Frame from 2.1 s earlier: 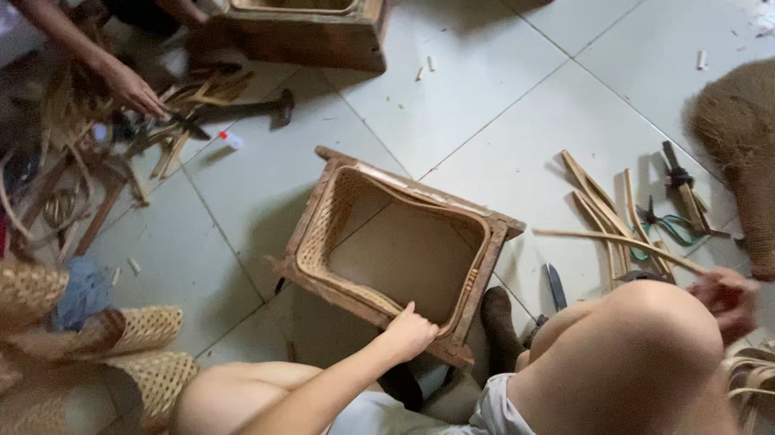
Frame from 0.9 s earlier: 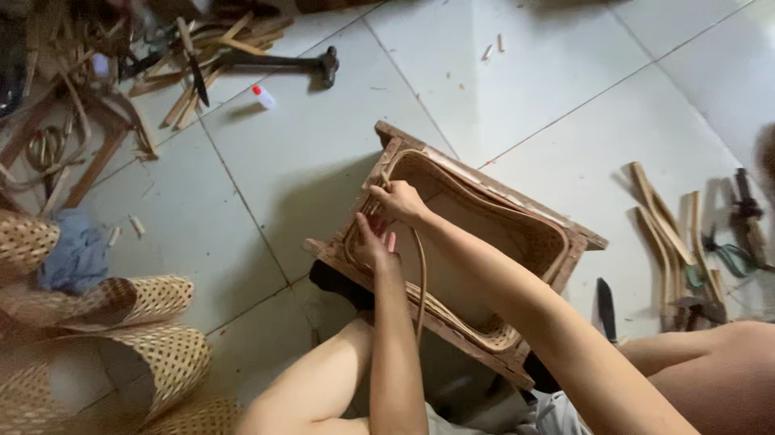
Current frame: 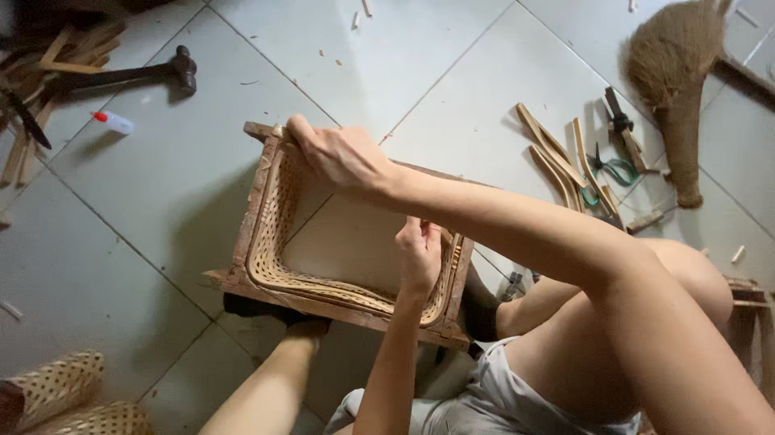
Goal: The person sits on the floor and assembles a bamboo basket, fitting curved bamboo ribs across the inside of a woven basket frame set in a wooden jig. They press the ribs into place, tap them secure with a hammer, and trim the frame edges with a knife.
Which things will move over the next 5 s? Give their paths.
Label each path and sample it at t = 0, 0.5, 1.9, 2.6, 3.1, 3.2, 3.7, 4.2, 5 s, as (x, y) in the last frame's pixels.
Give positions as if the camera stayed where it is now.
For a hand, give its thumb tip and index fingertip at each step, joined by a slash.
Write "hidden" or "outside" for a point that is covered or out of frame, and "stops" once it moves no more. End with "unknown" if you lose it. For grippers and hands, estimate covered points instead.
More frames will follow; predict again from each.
left hand: (432, 215)/(428, 201) (440, 223)/(442, 219) (419, 210)/(416, 205) (412, 198)/(401, 189) (425, 261)/(422, 260) (427, 278)/(419, 267) (405, 298)/(399, 287) (416, 293)/(408, 281) (430, 286)/(420, 274)
right hand: (288, 143)/(306, 140) (307, 131)/(314, 124) (293, 164)/(284, 155) (297, 185)/(297, 177) (569, 155)/(570, 154) (591, 196)/(593, 196) (575, 202)/(584, 197) (558, 205)/(566, 201) (563, 173)/(571, 174)

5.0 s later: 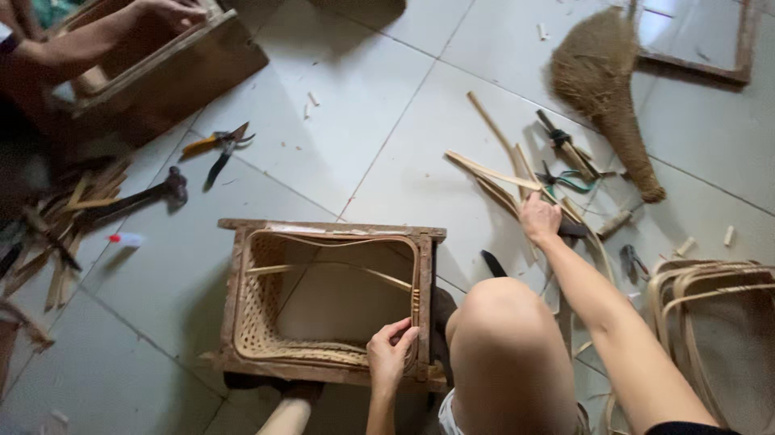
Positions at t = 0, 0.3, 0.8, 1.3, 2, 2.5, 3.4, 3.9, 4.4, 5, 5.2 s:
wooden jig with woven basket frame: (332, 302) (332, 302) (332, 302) (332, 302) (332, 302) (332, 302) (324, 281) (305, 246) (309, 243) (321, 268) (326, 262)
long curved bamboo rib: (496, 175) (506, 148) hidden hidden hidden hidden (305, 289) (315, 239) stops
short bent bamboo rib: hidden hidden (499, 199) (499, 199) (499, 199) (499, 199) (499, 199) (499, 199) (499, 199) (508, 217) (514, 211)
left hand: (415, 328)/(407, 318) (406, 310)/(399, 299) (393, 318)/(371, 293) (389, 298)/(386, 291) (389, 294)/(384, 289) (382, 288)/(392, 285) (379, 413)/(382, 358) outside (326, 318)/(320, 279) (366, 342)/(353, 309) (384, 331)/(367, 298)
right hand: (520, 193)/(530, 192) (574, 149)/(583, 139) (242, 275)/(239, 260) (219, 293)/(220, 277) (280, 290)/(268, 278) (282, 291)/(273, 283) (407, 360)/(391, 337) (394, 271)/(391, 250) (508, 203)/(502, 186) (523, 263)/(534, 257) (547, 236)/(550, 240)

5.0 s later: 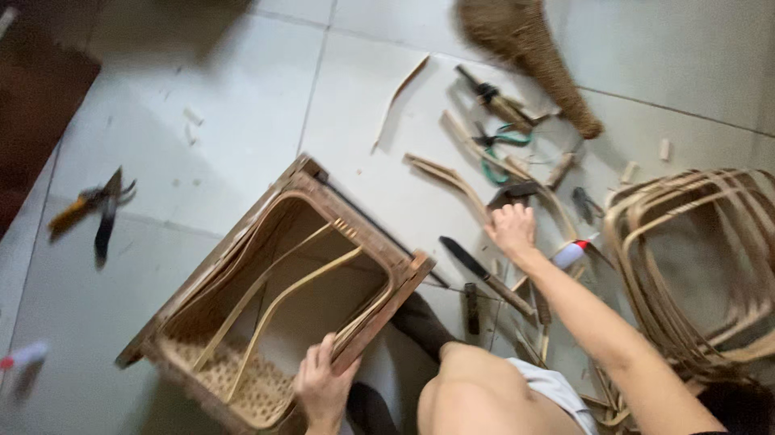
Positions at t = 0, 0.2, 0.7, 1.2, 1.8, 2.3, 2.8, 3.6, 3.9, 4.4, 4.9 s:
wooden jig with woven basket frame: (281, 302) (284, 296) (286, 288) (285, 288) (275, 287) (275, 287) (289, 290) (291, 280) stops
short bent bamboo rib: (458, 181) (462, 176) (408, 213) (328, 267) (336, 258) (327, 265) (301, 270) stops
short bent bamboo rib: hidden (440, 169) (440, 169) (440, 169) (440, 169) (440, 169) (392, 202) (284, 280) (295, 282) (313, 272) (317, 268)
left hand: (355, 360)/(330, 335) (370, 345)/(341, 321) (372, 333)/(346, 315) (373, 332)/(350, 315) (263, 232)/(244, 226) (259, 233)/(243, 232) (357, 349)/(330, 335) (360, 345)/(337, 335) (361, 346)/(337, 340) (253, 240)/(241, 230) (249, 245)/(240, 240)
right hand: (484, 225)/(492, 216) (501, 194)/(505, 197) (328, 180)/(322, 181) (271, 204)/(276, 202) (295, 208)/(303, 204) (292, 223)/(294, 220) (394, 144)/(397, 119) (251, 205)/(255, 207) (258, 222)/(268, 219) (287, 228)/(277, 207) (288, 239)/(282, 228)

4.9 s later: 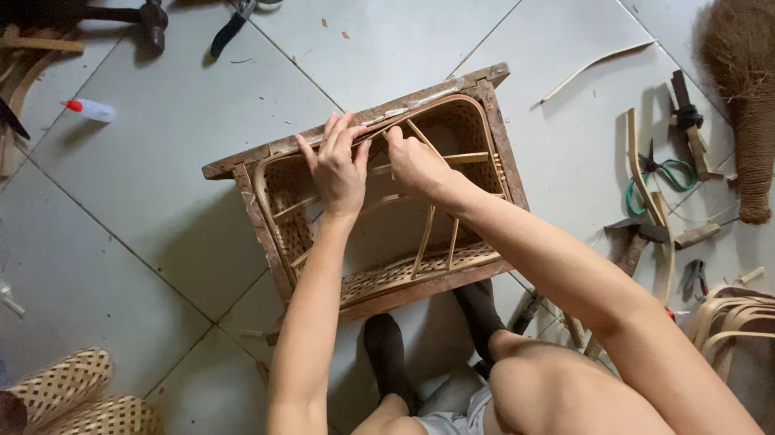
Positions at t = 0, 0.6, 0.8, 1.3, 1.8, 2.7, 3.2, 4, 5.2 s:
wooden jig with woven basket frame: (378, 199) (380, 197) (380, 197) (374, 210) (369, 211) (397, 198) (392, 197) (392, 197) (391, 205)
short bent bamboo rib: (634, 169) (634, 169) (634, 169) (634, 169) (638, 180) (402, 207) (407, 210) (410, 209) (395, 208)
left hand: (367, 142)/(364, 132) (338, 151)/(337, 139) (341, 145)/(338, 136) (333, 154)/(332, 141) (379, 313)/(375, 285) (407, 305)/(394, 282) (349, 145)/(345, 126) (345, 143)/(340, 133) (309, 155)/(308, 148)
right hand: (399, 158)/(400, 144) (368, 130)/(348, 101) (363, 132)/(349, 107) (364, 137)/(353, 109) (606, 135)/(619, 125) (379, 128)/(378, 136) (379, 144)/(380, 127) (369, 165)/(371, 144) (333, 141)/(328, 123)

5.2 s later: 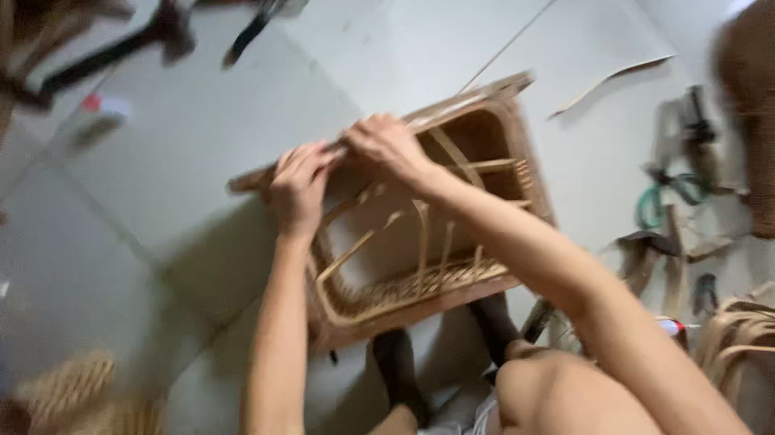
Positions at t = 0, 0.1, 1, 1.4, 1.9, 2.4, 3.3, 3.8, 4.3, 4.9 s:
wooden jig with woven basket frame: (409, 215) (401, 218) (408, 219) (410, 217) (410, 220) (398, 240) (416, 210) stops
short bent bamboo rib: hidden hidden (407, 89) (391, 244) (404, 239) (382, 237) stops
claw hammer with wooden handle: (633, 272) (633, 272) (633, 272) (633, 272) (633, 272) (640, 274) (651, 276) (500, 164) (308, 203) (339, 186)
left hand: (328, 163)/(327, 156) (325, 174)/(321, 168) (332, 178)/(326, 173) (334, 174)/(329, 170) (332, 177)/(325, 172) (291, 207)/(301, 192) (330, 297)/(308, 271) (324, 283)/(304, 274) (322, 287)/(305, 270) (323, 285)/(299, 266)
right hand: (351, 150)/(347, 131) (384, 143)/(372, 111) (419, 107)/(415, 107) (358, 172)/(360, 169) (363, 191)/(369, 186) (441, 196)/(422, 196) (625, 257)/(655, 249) (524, 207)/(512, 173) (370, 220)/(335, 192) (394, 209)/(359, 179)

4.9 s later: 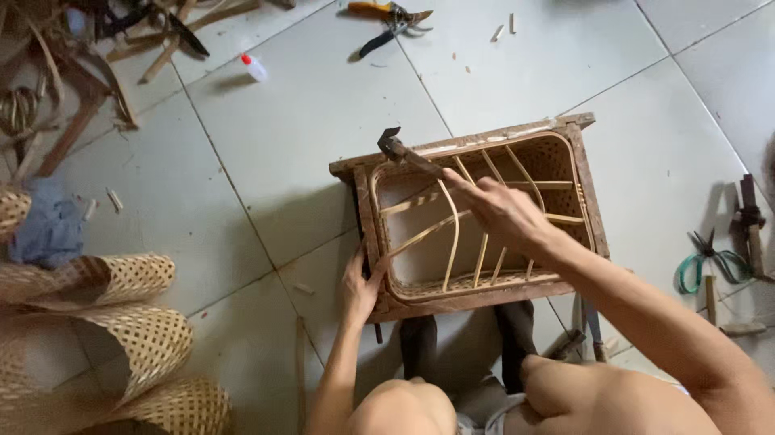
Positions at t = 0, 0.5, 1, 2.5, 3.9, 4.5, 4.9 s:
claw hammer with wooden handle: (436, 172) (437, 165) (423, 175) (622, 194) (532, 326) (454, 324) (423, 253)
left hand: (386, 258)/(365, 239) (386, 259)/(365, 243) (386, 260)/(367, 242) (385, 281)/(365, 282) (388, 287)/(372, 278) (353, 272)/(358, 289) (389, 284)/(370, 271)
right hand: (469, 208)/(450, 174) (470, 207)/(455, 169) (456, 209)/(432, 175) (621, 236)/(628, 202) (582, 398)/(555, 333) (512, 338)/(468, 321) (470, 281)/(439, 249)

